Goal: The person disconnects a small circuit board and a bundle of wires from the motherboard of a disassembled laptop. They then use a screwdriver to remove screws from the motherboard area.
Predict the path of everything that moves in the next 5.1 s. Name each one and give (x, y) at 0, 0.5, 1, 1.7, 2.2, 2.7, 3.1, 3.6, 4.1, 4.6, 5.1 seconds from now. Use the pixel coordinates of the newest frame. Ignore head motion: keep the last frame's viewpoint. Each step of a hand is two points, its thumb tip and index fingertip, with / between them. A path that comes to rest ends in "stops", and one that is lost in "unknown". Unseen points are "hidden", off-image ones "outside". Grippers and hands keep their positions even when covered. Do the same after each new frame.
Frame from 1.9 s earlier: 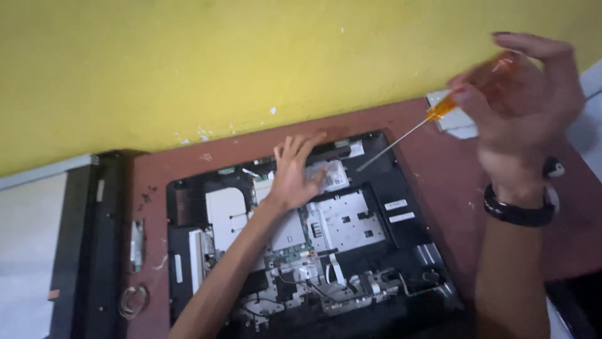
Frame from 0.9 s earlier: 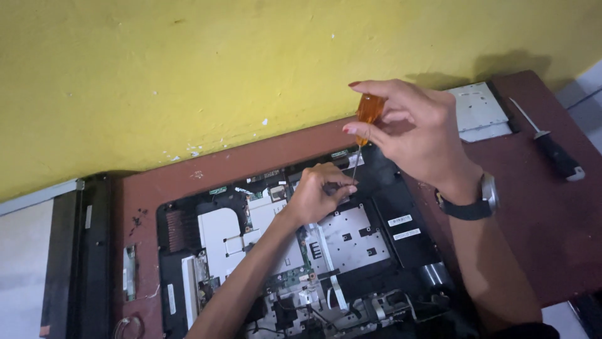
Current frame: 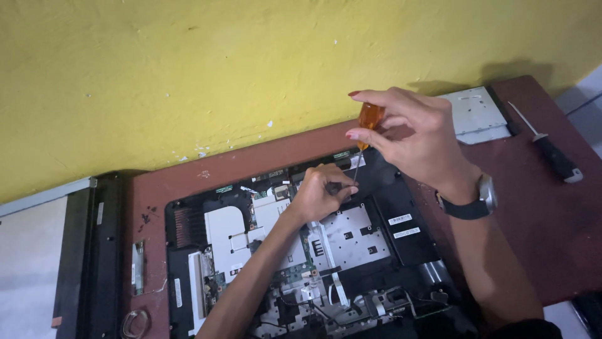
orange-handled screwdriver: (362, 147) (365, 150) (366, 153) (369, 153) (366, 157) (359, 156) (351, 161) (356, 153) (355, 157) (356, 154) (362, 157)
left hand: (357, 190)/(359, 186) (358, 190)/(360, 187) (354, 191)/(357, 189) (343, 196)/(357, 191) (346, 194)/(356, 192) (344, 194)/(351, 194) (344, 194)/(352, 196) (344, 193)/(355, 193) (351, 198)/(351, 193) stops
right hand: (351, 136)/(355, 99) (355, 141)/(353, 106) (363, 131)/(360, 111) (359, 125)/(376, 116) (361, 129)/(369, 130) (347, 125)/(361, 121) (341, 138)/(347, 131) (343, 122)/(361, 120) (347, 124)/(351, 124) (352, 117)/(358, 119) (358, 123)/(362, 126)

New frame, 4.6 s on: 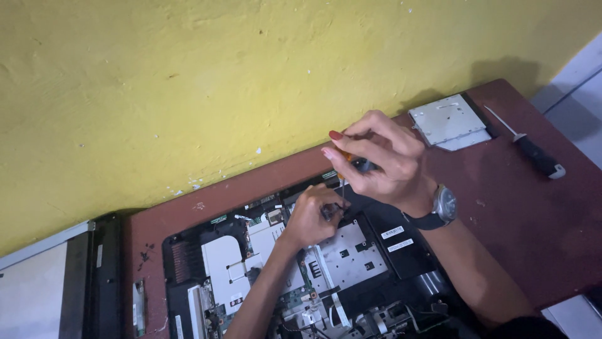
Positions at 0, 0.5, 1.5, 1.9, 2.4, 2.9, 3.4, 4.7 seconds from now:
right hand: (329, 143)/(335, 145) (335, 148)/(339, 151) (333, 153)/(336, 157) (326, 155)/(331, 156) (326, 149)/(331, 148) (332, 149)/(335, 151) (324, 161)/(326, 164) (329, 156)/(321, 157)

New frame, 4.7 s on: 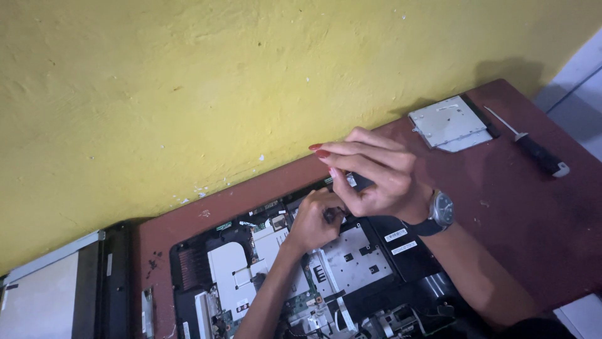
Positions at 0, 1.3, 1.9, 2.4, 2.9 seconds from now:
right hand: (327, 160)/(318, 161) (332, 158)/(338, 164) (333, 155)/(336, 157) (328, 157)/(332, 162) (324, 165)/(324, 169)

